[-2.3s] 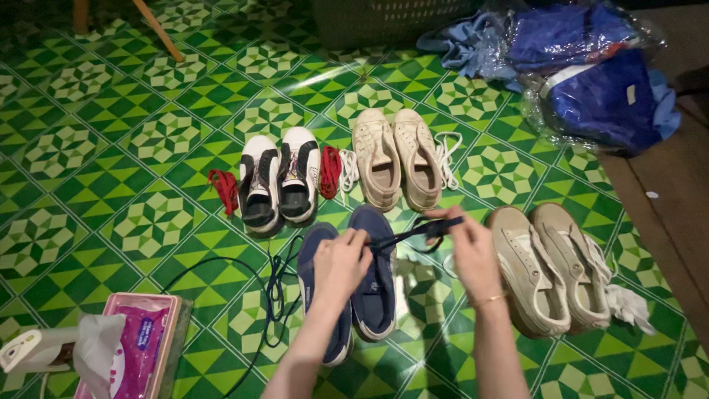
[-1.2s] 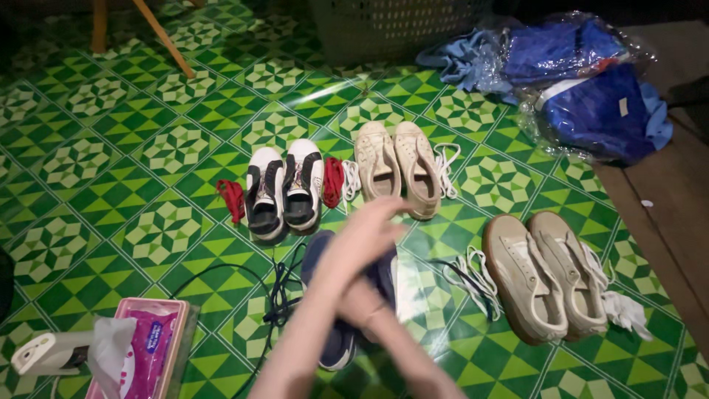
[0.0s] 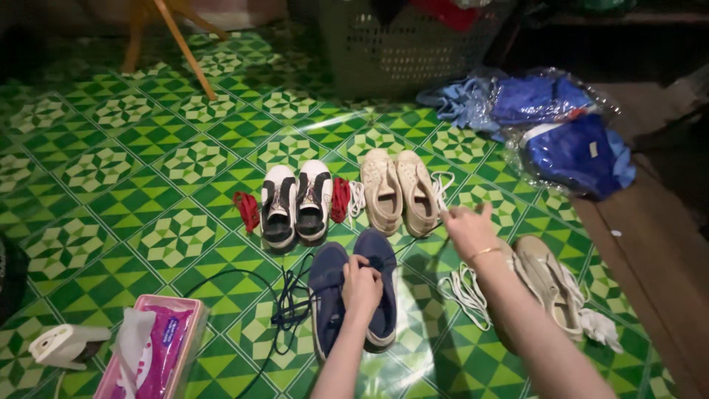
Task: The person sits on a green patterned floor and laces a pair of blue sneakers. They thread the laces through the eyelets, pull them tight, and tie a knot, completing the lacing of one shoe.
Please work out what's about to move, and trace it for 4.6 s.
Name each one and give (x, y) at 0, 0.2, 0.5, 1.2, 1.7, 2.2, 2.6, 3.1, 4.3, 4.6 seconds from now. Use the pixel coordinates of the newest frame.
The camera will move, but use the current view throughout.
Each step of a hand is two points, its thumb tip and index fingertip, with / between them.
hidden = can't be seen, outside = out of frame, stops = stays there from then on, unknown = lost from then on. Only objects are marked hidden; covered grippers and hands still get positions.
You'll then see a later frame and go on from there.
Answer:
navy blue sneaker: (378, 286) (378, 287) (376, 276) (389, 291) (380, 271) (404, 257) (234, 219) (275, 262) (239, 270) (239, 273)
navy shoelace: (415, 239) (424, 233) (427, 236) (379, 268) (350, 274) (351, 288) (230, 226) (258, 238) (234, 257) (227, 264)
left hand: (380, 282)/(381, 279) (387, 274)/(384, 278) (388, 264)/(381, 270) (358, 242)/(357, 238) (330, 275)/(323, 269) (278, 249)/(271, 242) (254, 230)/(246, 234) (248, 228)/(243, 216) outside outside
right hand: (456, 223)/(446, 217) (487, 210)/(478, 201) (488, 209)/(478, 202) (406, 254)/(397, 229) (383, 270)/(395, 246) (422, 249)/(428, 237) (280, 246)/(281, 221) (282, 268)/(282, 238) (265, 278)/(263, 252) (267, 282)/(264, 255)

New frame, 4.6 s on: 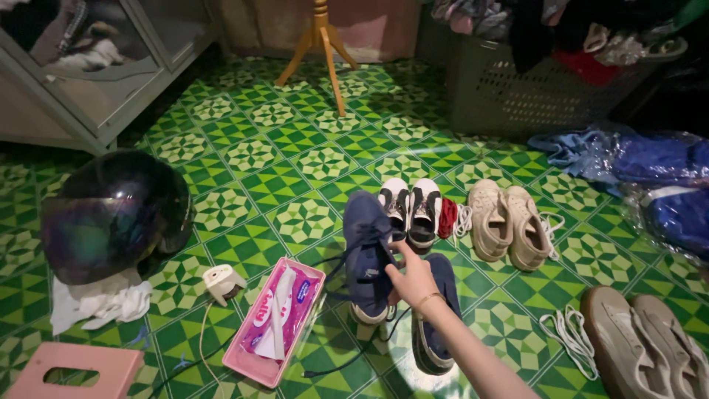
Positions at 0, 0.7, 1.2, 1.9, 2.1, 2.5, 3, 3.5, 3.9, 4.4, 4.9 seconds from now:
navy blue sneaker: (368, 255) (429, 211) (462, 217) (456, 209) (443, 194) (442, 196) (453, 219) (454, 192) (469, 208) (506, 242) (523, 239)
navy shoelace: (354, 246) (431, 207) (466, 218) (468, 221) (454, 219) (456, 213) (502, 233) (522, 238) (533, 243) (582, 253) (536, 264)
left hand: (194, 358)/(188, 346) (421, 211)/(415, 191) (473, 227)/(464, 221) (491, 239)/(475, 246) (469, 234)/(472, 222) (464, 225)/(467, 223) (458, 218)/(444, 214) (467, 221)/(459, 210) (484, 224)/(471, 213) (516, 258)/(504, 242) (526, 254)/(526, 245)
right hand: (390, 268)/(390, 246) (448, 247)/(455, 217) (475, 252)/(486, 228) (477, 254)/(483, 229) (471, 252)/(467, 236) (481, 242)/(476, 241) (553, 257)/(560, 249) (611, 288)/(608, 270) (624, 289)/(622, 284) (625, 238)/(632, 225) (557, 262)/(563, 256)

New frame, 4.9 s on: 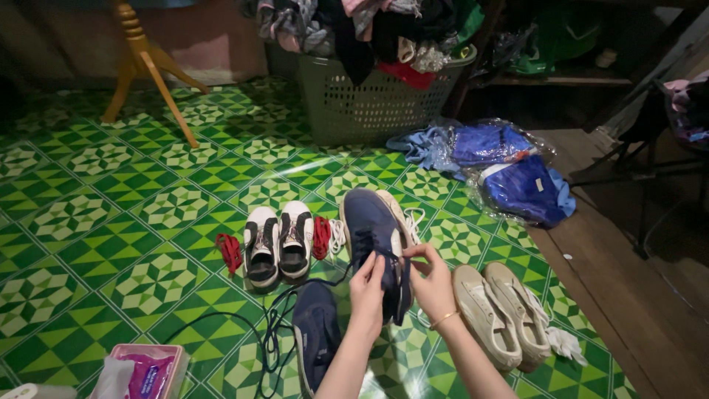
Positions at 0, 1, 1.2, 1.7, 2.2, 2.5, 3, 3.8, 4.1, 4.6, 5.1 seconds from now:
navy blue sneaker: (374, 246) (383, 249) (383, 250) (381, 251) (365, 228) (357, 157) (337, 153) (318, 146) (321, 111) (338, 131) (342, 188)
navy shoelace: (390, 266) (398, 273) (397, 273) (394, 270) (374, 237) (355, 177) (340, 160) (331, 169) (338, 128) (360, 134) (353, 174)
left hand: (380, 259)/(382, 249) (381, 265)/(388, 254) (381, 269)/(387, 256) (382, 268)/(383, 256) (361, 243)/(360, 230) (345, 176)/(346, 167) (327, 157)/(327, 148) (316, 158)/(316, 149) (328, 118)/(326, 110) (342, 132)/(336, 125) (345, 172)/(337, 169)
right hand: (403, 261)/(407, 254) (410, 253)/(412, 249) (406, 253)/(410, 248) (404, 253)/(407, 249) (383, 228)/(384, 219) (366, 161)/(368, 155) (351, 154)/(354, 147) (337, 198)/(350, 153) (344, 159)/(365, 129) (372, 152)/(387, 126) (375, 189)/(385, 175)

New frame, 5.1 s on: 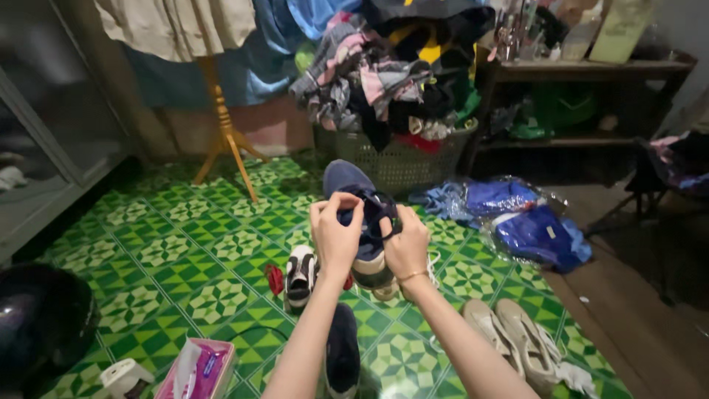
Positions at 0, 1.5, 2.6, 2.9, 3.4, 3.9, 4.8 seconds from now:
navy blue sneaker: (359, 216) (424, 197) (385, 210) (384, 200) (374, 206) (382, 195) (376, 251)
navy shoelace: (366, 206) (413, 190) (377, 208) (377, 203) (364, 206) (373, 199) (381, 232)
left hand: (360, 205)/(355, 203) (242, 236)/(237, 230) (402, 231)/(387, 218) (387, 219)/(389, 208) (374, 225)/(370, 223) (390, 220)/(384, 210) (371, 236)/(377, 226)
right hand: (383, 218)/(391, 209) (444, 217)/(449, 203) (407, 241)/(410, 220) (402, 237)/(407, 218) (392, 247)/(394, 226) (388, 240)/(394, 220) (389, 237)/(391, 230)

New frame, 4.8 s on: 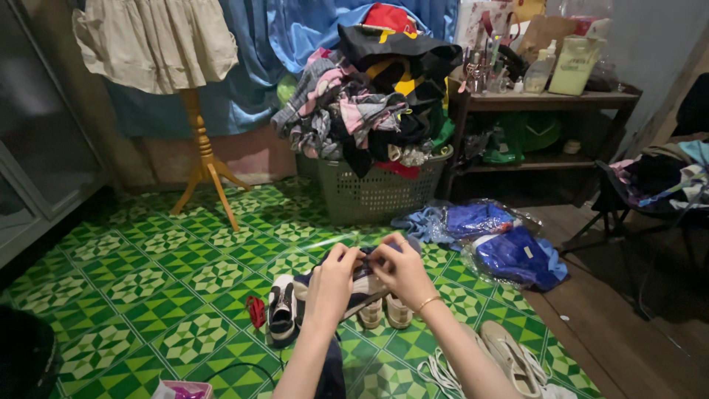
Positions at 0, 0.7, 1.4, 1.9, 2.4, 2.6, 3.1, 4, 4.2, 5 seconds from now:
navy blue sneaker: (360, 279) (363, 294) (359, 287) (364, 291) (361, 276) (365, 288) (368, 320) (354, 276) (366, 273) (358, 346)
navy shoelace: (364, 260) (365, 277) (359, 269) (368, 273) (369, 266) (372, 271) (374, 291) (363, 268) (375, 268) (358, 329)
left hand: (355, 265)/(361, 255) (363, 269)/(365, 266) (354, 268)/(349, 264) (358, 275)/(357, 270) (354, 268)/(354, 263) (358, 273)/(359, 267) (360, 291)/(367, 293) (365, 287)/(366, 281) (377, 287)/(371, 284) (341, 276)/(359, 257)
right hand: (373, 265)/(375, 257) (382, 282)/(375, 274) (365, 270)/(364, 259) (373, 278)/(374, 265) (375, 278)/(369, 257) (373, 283)/(372, 264) (387, 298)/(375, 286) (381, 287)/(378, 286) (390, 279)/(389, 277) (369, 315)/(365, 312)

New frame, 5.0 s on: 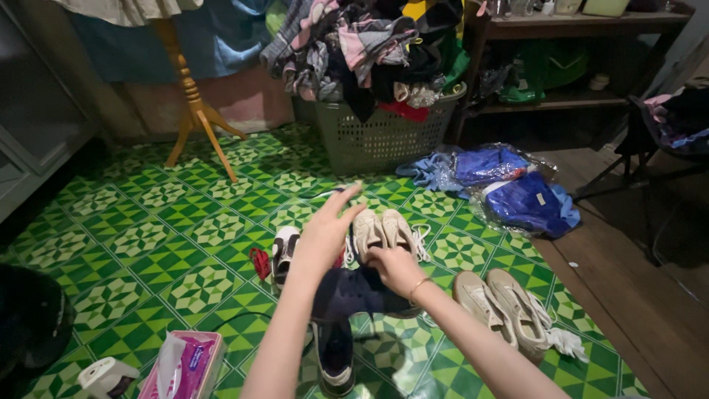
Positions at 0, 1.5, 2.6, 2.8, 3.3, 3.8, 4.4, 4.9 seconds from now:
navy blue sneaker: (360, 294) (368, 216) (375, 220) (368, 227) (349, 270) (351, 267) (354, 261) (358, 257)
navy shoelace: (360, 277) (371, 207) (338, 214) (373, 216) (340, 250) (326, 224) (341, 228) (357, 234)
left hand: (342, 225)/(362, 205) (335, 235)/(334, 228) (279, 242)/(266, 214) (320, 246)/(310, 213) (319, 249)/(303, 212) (344, 242)/(305, 189) (347, 236)/(312, 183) (356, 236)/(326, 185)
right hand: (372, 263)/(368, 260) (394, 224)/(394, 218) (404, 220)/(404, 215) (399, 230)/(399, 222) (383, 269)/(358, 259) (383, 269)/(358, 258) (384, 264)/(364, 252) (385, 259)/(366, 247)

